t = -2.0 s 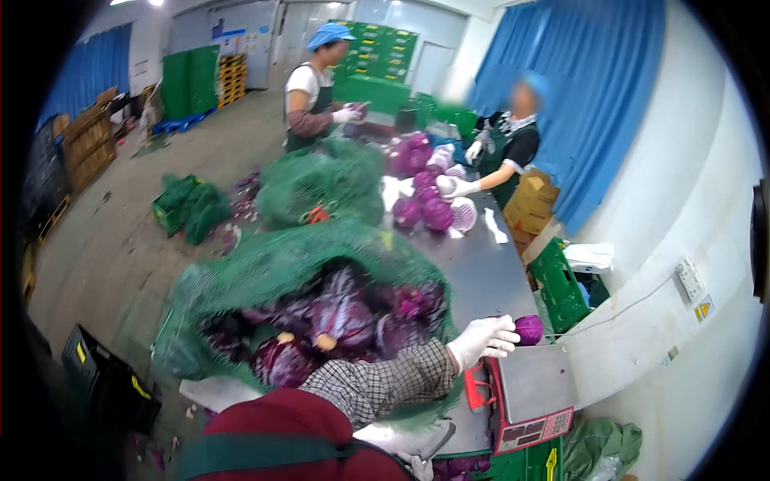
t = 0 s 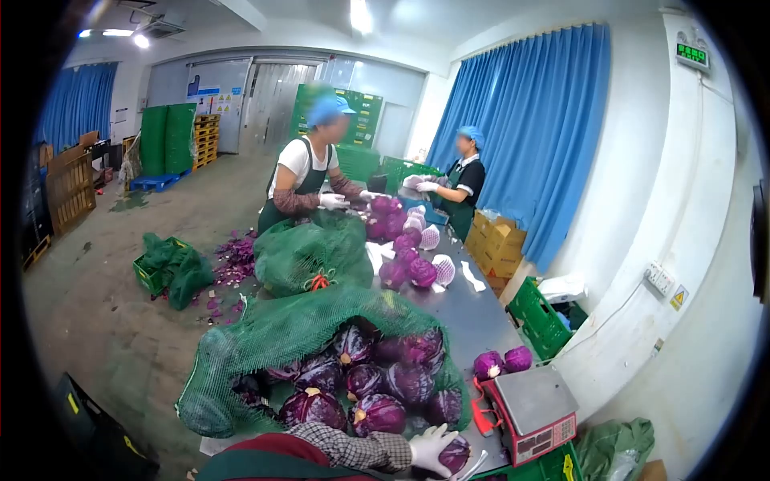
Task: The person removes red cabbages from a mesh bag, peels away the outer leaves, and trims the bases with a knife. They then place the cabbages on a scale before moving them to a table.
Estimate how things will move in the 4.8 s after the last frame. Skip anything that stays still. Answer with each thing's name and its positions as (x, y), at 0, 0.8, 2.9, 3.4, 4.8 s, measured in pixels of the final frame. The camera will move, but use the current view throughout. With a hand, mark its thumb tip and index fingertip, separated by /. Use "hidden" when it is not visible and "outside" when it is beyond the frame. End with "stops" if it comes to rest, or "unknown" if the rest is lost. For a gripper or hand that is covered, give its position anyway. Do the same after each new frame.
curved knife: hidden (453, 478) hidden (484, 480) outside

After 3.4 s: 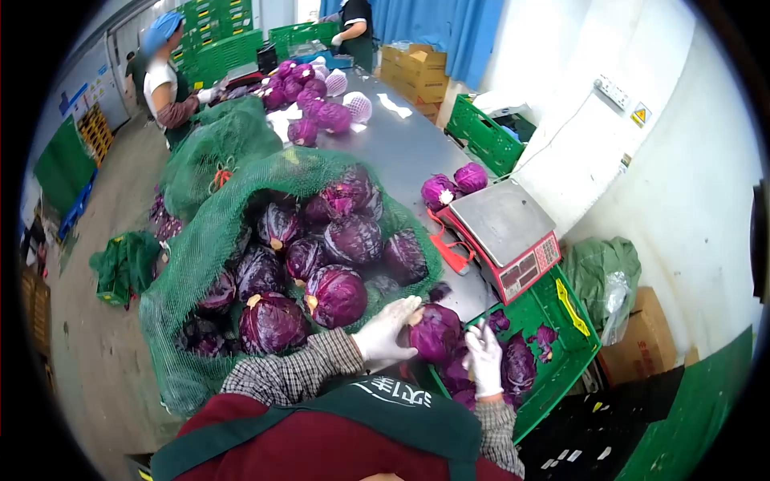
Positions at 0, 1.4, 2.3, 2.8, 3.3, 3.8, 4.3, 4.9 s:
red cabbage with loose outer leaves: (433, 333) (436, 313) (445, 320) (430, 322) (421, 323) (429, 316) (434, 323) (431, 327)
curved knife: (480, 329) (539, 345) (451, 304) (478, 308) (503, 312) (503, 321) (431, 311) (464, 327)
left hand: (413, 350)/(411, 297) (421, 320)/(429, 286) (444, 350)/(435, 292) (425, 352)/(413, 295) (405, 355)/(419, 297) (423, 348)/(422, 285) (414, 357)/(435, 304) (418, 360)/(423, 304)
right hand: (472, 338)/(479, 326) (523, 353)/(528, 351) (454, 331)/(472, 312) (472, 309)/(472, 312) (493, 335)/(491, 333) (491, 345)/(502, 333) (441, 338)/(444, 331) (446, 364)/(460, 346)

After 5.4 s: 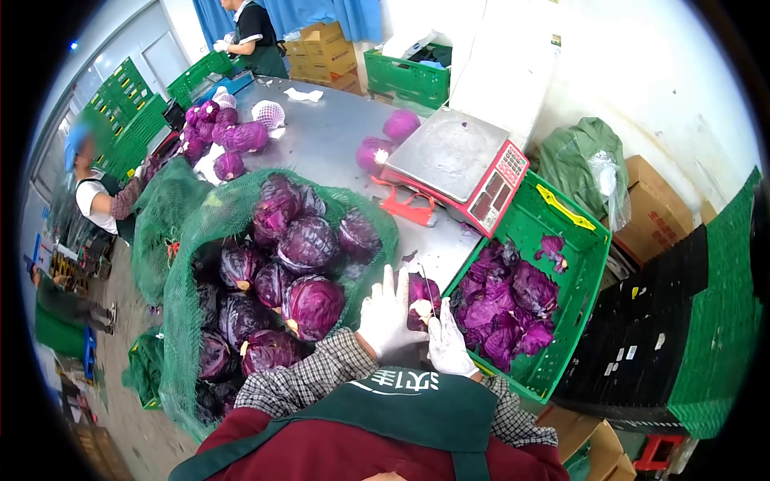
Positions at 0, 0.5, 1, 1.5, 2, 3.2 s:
red cabbage with loose outer leaves: (416, 302) (417, 308) (389, 317) (403, 321) (395, 326) (408, 310)
curved knife: (428, 292) (460, 281) (480, 293) (410, 310) (489, 263) (461, 276)
left hand: (424, 334)/(400, 269) (420, 342)/(399, 284) (400, 342)/(356, 293) (410, 349)/(390, 290) (396, 358)/(374, 293) (422, 340)/(386, 273)
right hand: (429, 336)/(432, 316) (452, 323)/(459, 302) (480, 321)/(472, 322) (417, 341)/(421, 316) (479, 289)/(481, 289) (437, 320)/(444, 303)

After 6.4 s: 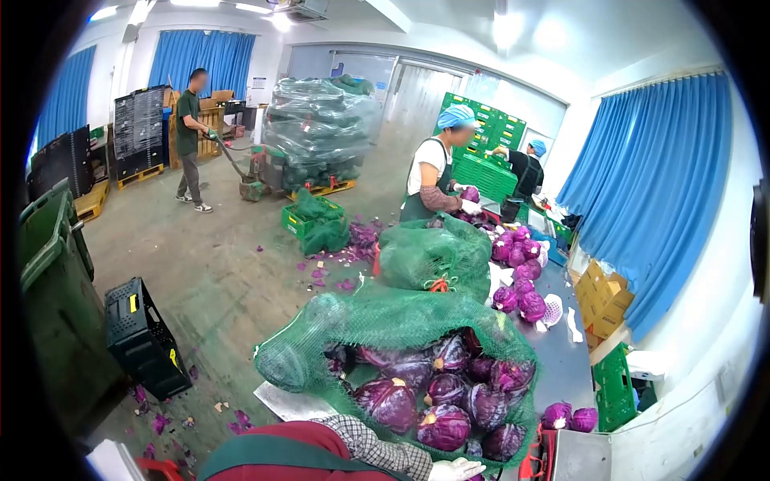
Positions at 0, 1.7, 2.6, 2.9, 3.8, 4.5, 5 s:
red cabbage with loose outer leaves: hidden hidden outside outside outside outside (498, 454)
curved knife: hidden hidden outside outside (494, 479) (503, 476) outside

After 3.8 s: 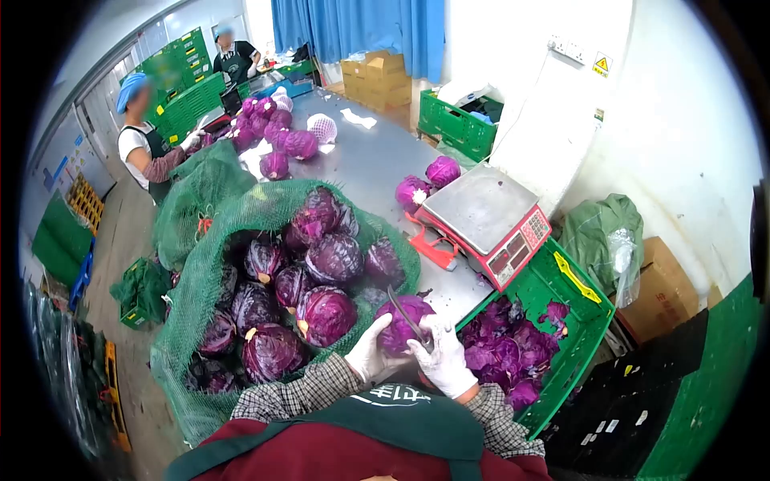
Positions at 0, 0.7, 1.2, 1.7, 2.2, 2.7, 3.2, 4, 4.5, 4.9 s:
red cabbage with loose outer leaves: (404, 325) (405, 320) (371, 297) (369, 325) (372, 316) (338, 281) (375, 308) (390, 318) (409, 332) (420, 345)
curved knife: (405, 314) (408, 305) (498, 317) (461, 311) (450, 292) (512, 323) (475, 298) (452, 298) (444, 313) (444, 329)
left hand: (387, 315)/(408, 318) (380, 309)/(411, 313) (343, 291)/(386, 287) (362, 299)/(384, 289) (350, 291)/(384, 282) (333, 281)/(371, 263) (368, 354)/(355, 265) (401, 341)/(384, 270) (409, 365)/(400, 302) (420, 376)/(412, 314)
right hand: (412, 344)/(423, 324) (413, 339)/(420, 329) (464, 352)/(473, 339) (430, 355)/(441, 327) (420, 334)/(428, 327) (491, 357)/(502, 340) (445, 335)/(448, 316) (426, 337)/(433, 313) (434, 342)/(437, 327) (442, 372)/(445, 347)

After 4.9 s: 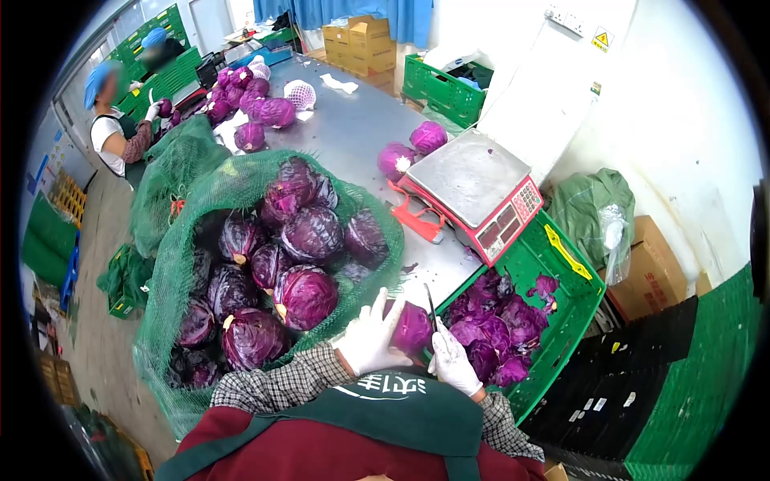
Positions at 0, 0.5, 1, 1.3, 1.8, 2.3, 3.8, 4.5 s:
red cabbage with loose outer leaves: (405, 328) (409, 331) (409, 332) (409, 334) (411, 335) (410, 334) (409, 330) (364, 306)
curved knife: (431, 309) (434, 328) (434, 331) (431, 335) (431, 340) (433, 357) (458, 292) (511, 275)
left hand: (406, 362)/(397, 296) (416, 367)/(409, 313) (413, 367)/(409, 313) (414, 369)/(412, 314) (414, 370)/(410, 315) (410, 367)/(405, 312) (399, 356)/(400, 297) (332, 289)/(364, 280)
right hand: (430, 354)/(433, 328) (431, 350)/(439, 334) (434, 363)/(440, 348) (429, 372)/(432, 358) (425, 383)/(428, 368) (434, 400)/(437, 388) (452, 321)/(456, 306) (498, 301)/(505, 288)

